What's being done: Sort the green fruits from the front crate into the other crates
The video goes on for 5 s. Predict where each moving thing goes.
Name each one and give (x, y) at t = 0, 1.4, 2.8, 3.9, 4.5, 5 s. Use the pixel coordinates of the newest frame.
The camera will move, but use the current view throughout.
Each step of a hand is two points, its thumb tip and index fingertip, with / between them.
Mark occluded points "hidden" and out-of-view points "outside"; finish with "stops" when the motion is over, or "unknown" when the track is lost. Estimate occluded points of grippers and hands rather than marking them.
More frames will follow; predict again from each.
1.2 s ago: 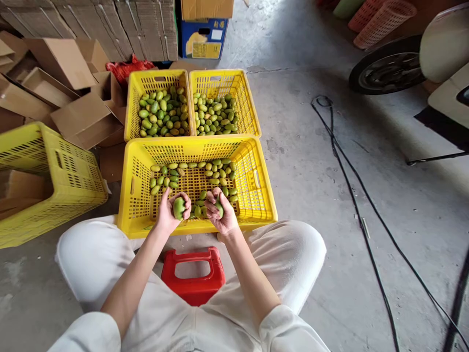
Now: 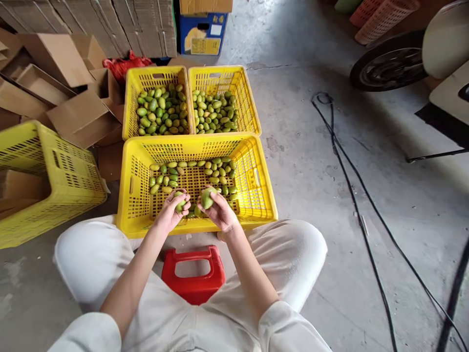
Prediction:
green mango: (207, 198) (219, 195) hidden hidden hidden hidden
cluster of green mangoes: (169, 175) (169, 175) (169, 175) (169, 175) (172, 180) (181, 200)
left hand: (187, 196)/(185, 193) (182, 194)/(177, 197) (183, 192)/(187, 196) (162, 177)/(160, 176) (173, 176)/(171, 171) (183, 203)/(177, 197)
right hand: (210, 194)/(209, 187) (225, 188)/(225, 183) (215, 204)/(215, 201) (192, 189)/(191, 188) (176, 173)/(171, 169) (187, 200)/(186, 199)

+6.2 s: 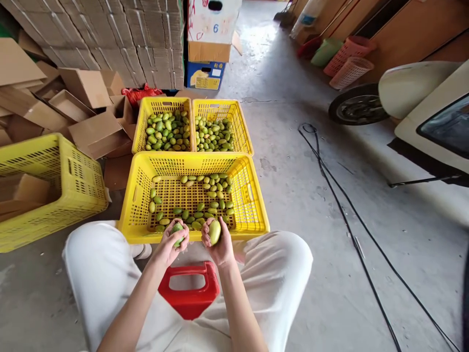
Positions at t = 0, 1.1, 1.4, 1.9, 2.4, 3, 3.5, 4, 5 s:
bright green mango: (177, 234) (177, 231) (178, 230) (168, 232) (172, 230) (178, 224) (178, 221) (181, 232) (180, 223)
yellow-green mango: (214, 232) (216, 236) (211, 227) (213, 231) (218, 227) (208, 230) (210, 221) (203, 233) (206, 227)
left hand: (186, 231)/(182, 227) (183, 226)/(181, 224) (178, 220)/(179, 220) (176, 220)/(171, 223) (177, 219)/(174, 221) (178, 215)/(180, 213) (176, 213)/(179, 214) (186, 219)/(185, 223) (180, 218)/(179, 215)
right hand: (218, 216)/(211, 223) (214, 224)/(214, 222) (216, 218)/(208, 211) (215, 217)/(211, 222) (214, 224)/(218, 218) (210, 219)/(210, 219) (217, 217)/(214, 213) (205, 217)/(199, 222) (210, 223)/(205, 210)

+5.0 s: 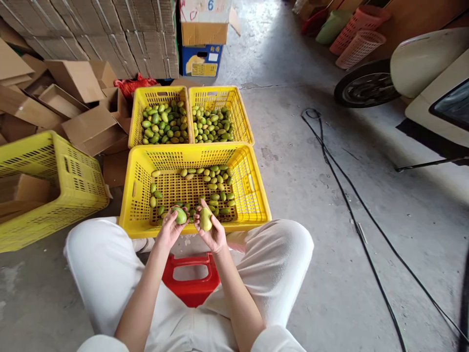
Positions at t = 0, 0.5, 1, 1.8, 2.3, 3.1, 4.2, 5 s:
left hand: (179, 211)/(178, 209) (177, 211)/(179, 204) (177, 209)/(178, 208) (169, 207)/(170, 206) (180, 210)/(178, 212) (176, 210)/(179, 206) (187, 217)/(185, 216) (182, 214)/(181, 212)
right hand: (210, 215)/(204, 202) (215, 213)/(209, 201) (213, 208)/(203, 206) (207, 209)/(199, 200) (204, 209)/(197, 205) (212, 209)/(202, 202) (205, 214)/(206, 210) (220, 209)/(213, 207)

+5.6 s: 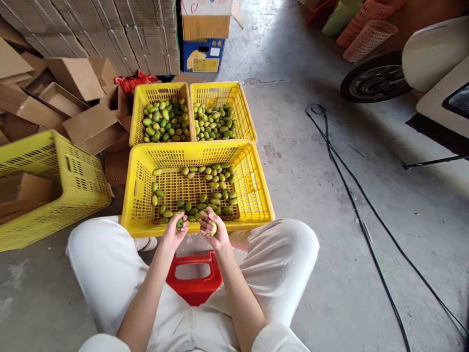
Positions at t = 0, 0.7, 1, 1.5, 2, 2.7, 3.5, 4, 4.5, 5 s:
bright green mango: (180, 224) (180, 227) (182, 217) (180, 228) (179, 213) (182, 212) (175, 220) (184, 215) (187, 228) (181, 214)
yellow-green mango: (213, 228) (206, 227) (214, 213) (204, 227) (225, 212) (219, 211) (218, 220) (214, 213) (206, 224) (214, 217)
left hand: (185, 212)/(181, 216) (186, 213)/(183, 218) (178, 210)/(183, 209) (185, 217)/(182, 219) (173, 209)/(175, 207) (178, 209)/(180, 207) (173, 205)/(173, 212) (181, 211)/(182, 206) (191, 211)/(191, 222) (180, 208)/(181, 207)
right hand: (209, 215)/(212, 217) (200, 212)/(201, 213) (218, 210)/(216, 201) (202, 210)/(203, 215) (231, 206)/(230, 200) (223, 205)/(223, 201) (218, 205)/(218, 205) (216, 206)/(215, 202) (204, 208)/(202, 216) (217, 207)/(216, 201)

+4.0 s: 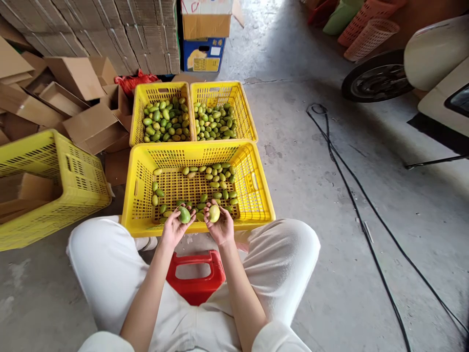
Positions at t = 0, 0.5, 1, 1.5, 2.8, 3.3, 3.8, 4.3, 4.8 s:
bright green mango: (184, 215) (187, 228) (181, 214) (180, 220) (184, 223) (179, 223) (185, 216) (181, 224) (180, 221)
yellow-green mango: (214, 213) (206, 224) (215, 217) (209, 212) (210, 221) (213, 219) (213, 212) (205, 221) (215, 220)
left hand: (181, 211)/(183, 206) (191, 211)/(191, 221) (180, 208)/(181, 207) (176, 207)/(182, 211) (188, 211)/(187, 213) (187, 218)/(184, 216) (184, 211)/(185, 206) (177, 205)/(187, 218) (185, 211)/(185, 213)
right hand: (217, 205)/(215, 202) (205, 208)/(202, 215) (217, 207)/(216, 201) (213, 205)/(208, 203) (210, 204)/(206, 213) (213, 207)/(210, 208) (216, 207)/(215, 202) (205, 206)/(202, 211) (213, 209)/(214, 208)

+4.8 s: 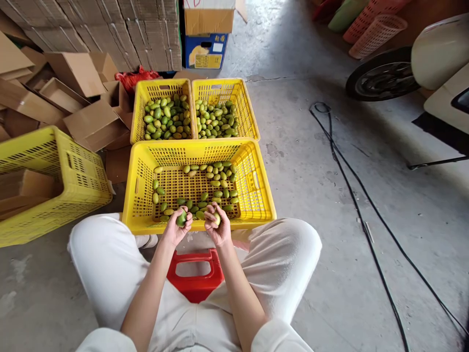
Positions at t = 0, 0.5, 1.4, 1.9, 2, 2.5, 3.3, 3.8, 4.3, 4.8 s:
bright green mango: (181, 219) (185, 215) (187, 220) (194, 221) (194, 220) (203, 152) (158, 112) stops
pale green mango: hidden hidden hidden hidden hidden hidden hidden (215, 180) (203, 183) (184, 195)
pale yellow mango: hidden hidden hidden hidden hidden hidden hidden (218, 184) (210, 186) (198, 192)
left hand: (186, 209)/(186, 212) (182, 206)/(188, 208) (184, 211)/(186, 215) (189, 215)/(189, 217) (187, 215)/(188, 216) (197, 151)/(201, 151) (218, 177)/(215, 170) (224, 187)/(221, 183) (203, 174)/(208, 181) (178, 185)/(186, 186)
right hand: (214, 208)/(215, 207) (223, 205)/(221, 198) (209, 210)/(211, 210) (194, 157)/(183, 155) (197, 184)/(195, 181) (214, 213)/(211, 215) (215, 219)/(212, 221) (214, 221)/(211, 222) (214, 212)/(211, 215) (195, 195)/(195, 183)

